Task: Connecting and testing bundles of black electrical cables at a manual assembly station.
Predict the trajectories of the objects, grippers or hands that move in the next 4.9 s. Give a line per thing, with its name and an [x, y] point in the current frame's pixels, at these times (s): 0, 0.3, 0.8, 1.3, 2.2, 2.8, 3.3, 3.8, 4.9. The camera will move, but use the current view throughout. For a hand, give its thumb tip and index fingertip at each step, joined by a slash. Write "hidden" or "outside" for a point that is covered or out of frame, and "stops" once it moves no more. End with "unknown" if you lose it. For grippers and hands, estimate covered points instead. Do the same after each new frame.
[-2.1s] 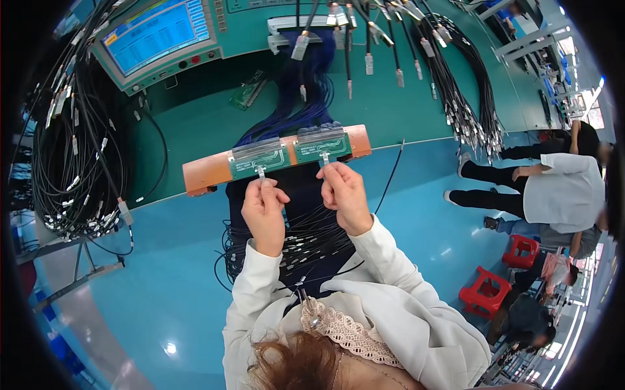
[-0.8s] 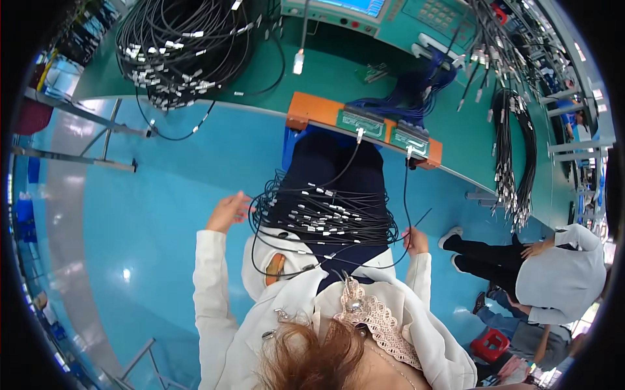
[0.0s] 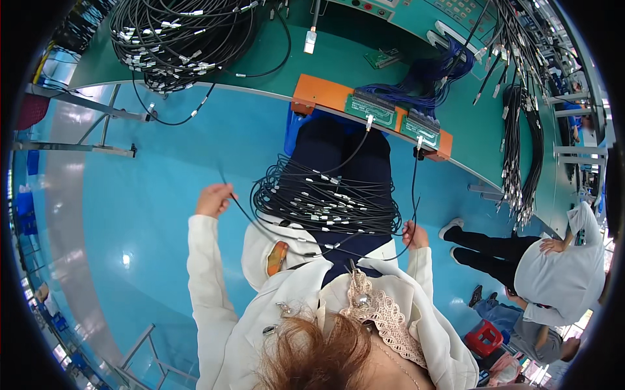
black cable with silver connectors: [317, 246] [315, 253] [312, 226] hidden hidden hidden hidden hidden hidden
black cable with silver connectors: hidden hidden hidden hidden [219, 85] [196, 173] [264, 228] [342, 251] [350, 236]
left hand: [235, 188]/[235, 197] [220, 176]/[221, 181] [196, 165]/[199, 171] [151, 83]/[152, 83] [207, 56]/[212, 45] [139, 18]/[159, 15] [59, 144]/[66, 132] [326, 163]/[330, 146] [194, 162]/[204, 149]
right hand: [410, 220]/[406, 225] [409, 222]/[406, 226] [421, 213]/[416, 219] [464, 186]/[456, 188] [303, 57]/[285, 69] [285, 181]/[295, 213] [466, 228]/[451, 237] [424, 171]/[422, 173] [455, 189]/[449, 177]

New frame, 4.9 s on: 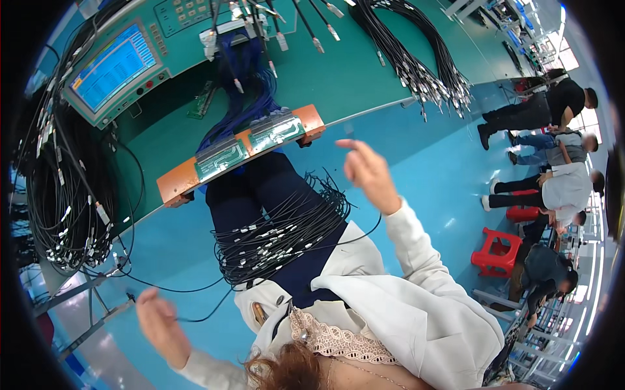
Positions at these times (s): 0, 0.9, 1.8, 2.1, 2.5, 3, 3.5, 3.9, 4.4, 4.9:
black cable with silver connectors: [293, 263] [299, 271] [299, 267] [299, 266] [291, 265] [294, 254] [290, 234] stops
left hand: [146, 304]/[146, 288] [240, 193]/[251, 193] [235, 186]/[246, 184] [234, 183]/[246, 182] [234, 181]/[244, 182] [232, 188]/[232, 186] [84, 262]/[80, 261] [62, 256]/[54, 249] unknown
right hand: [352, 149]/[340, 142] [296, 155]/[291, 166] [293, 151]/[286, 164] [293, 151]/[286, 164] [290, 151]/[282, 164] [294, 145]/[284, 154] [286, 193]/[284, 200] [155, 240]/[163, 242] [65, 217]/[66, 232] [207, 341]/[202, 334]

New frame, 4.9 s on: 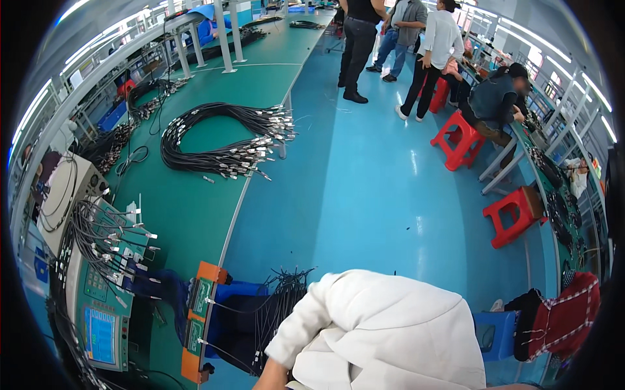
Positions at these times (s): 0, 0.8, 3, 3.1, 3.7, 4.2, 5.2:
black cable with silver connectors: hidden [291, 359] [302, 349] stops
left hand: outside outside [217, 348]/[220, 341] [216, 348]/[219, 341] [220, 344]/[226, 341] [219, 344]/[226, 339] [217, 336]/[222, 331]
right hand: outside [248, 235]/[255, 252] [226, 300]/[230, 310] [226, 300]/[229, 309] [225, 294]/[228, 305] [226, 292]/[228, 302] unknown

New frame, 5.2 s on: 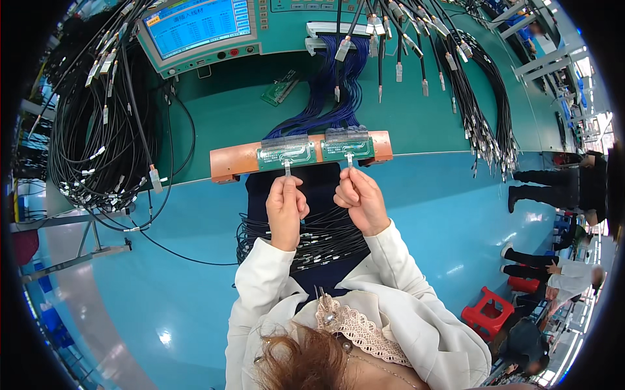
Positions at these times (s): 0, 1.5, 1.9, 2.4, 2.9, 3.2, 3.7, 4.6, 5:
black cable with silver connectors: [312, 267] [291, 277] [291, 277] [291, 277] [291, 277] [291, 277] [319, 253] hidden hidden
black cable with silver connectors: hidden hidden [100, 142] [98, 177] [199, 282] [273, 259] [313, 261] [305, 254] [311, 267]
left hand: [291, 180]/[300, 184] [137, 240]/[141, 234] [121, 184]/[124, 183] [125, 241]/[128, 238] [65, 271]/[66, 253] [72, 291]/[75, 279] [284, 216]/[281, 217] [123, 287]/[123, 271] [285, 205]/[293, 210]

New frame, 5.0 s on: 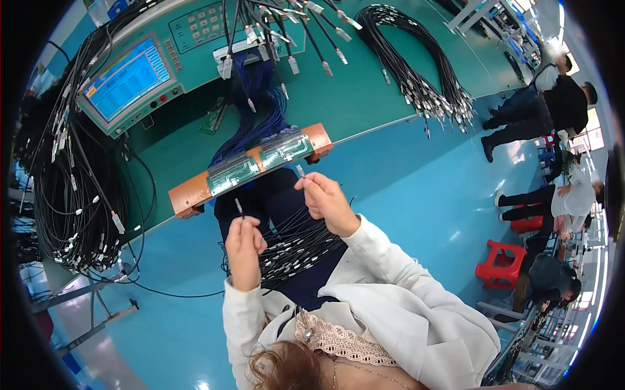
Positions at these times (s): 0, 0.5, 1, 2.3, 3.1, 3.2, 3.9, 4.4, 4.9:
black cable with silver connectors: [298, 274] [301, 275] [304, 276] [311, 274] [282, 280] [282, 280] [282, 280] [291, 275] [293, 262]
black cable with silver connectors: hidden hidden hidden hidden [81, 293] [125, 310] [295, 285] [307, 292] [293, 266]
left hand: [245, 221]/[255, 223] [248, 207]/[261, 207] [249, 202]/[259, 200] [246, 192]/[255, 191] [130, 315]/[141, 306] [184, 343]/[205, 336] [153, 301]/[160, 288] [254, 235]/[249, 233] [146, 336]/[144, 325]
right hand: [306, 181]/[300, 189] [299, 173]/[292, 182] [302, 169]/[294, 178] [297, 165]/[291, 176] [188, 231]/[189, 246] [179, 215]/[175, 235] [426, 164]/[409, 166] [307, 193]/[313, 196] [432, 161]/[425, 156]

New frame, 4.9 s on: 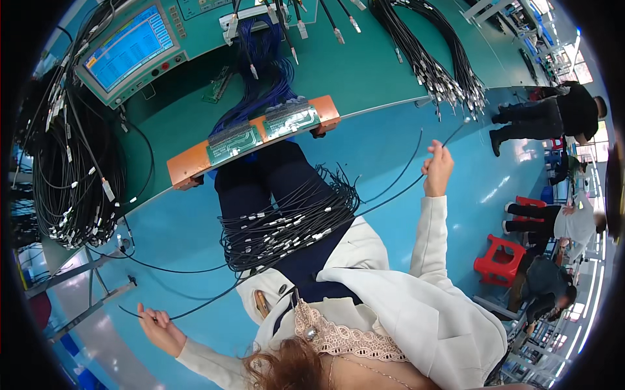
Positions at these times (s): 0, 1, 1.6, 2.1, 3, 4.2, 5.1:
black cable with silver connectors: [293, 240] hidden hidden hidden hidden [244, 252] hidden
black cable with silver connectors: [293, 244] [301, 256] [301, 255] [297, 253] [291, 252] [264, 271] [296, 264]
left hand: [140, 314]/[139, 303] [251, 187]/[262, 191] [245, 185]/[257, 190] [243, 173]/[255, 175] [239, 167]/[251, 174] [157, 303]/[157, 296] [261, 188]/[264, 186]
right hand: [441, 145]/[435, 140] [307, 154]/[298, 161] [305, 148]/[296, 155] [306, 145]/[297, 154] unknown

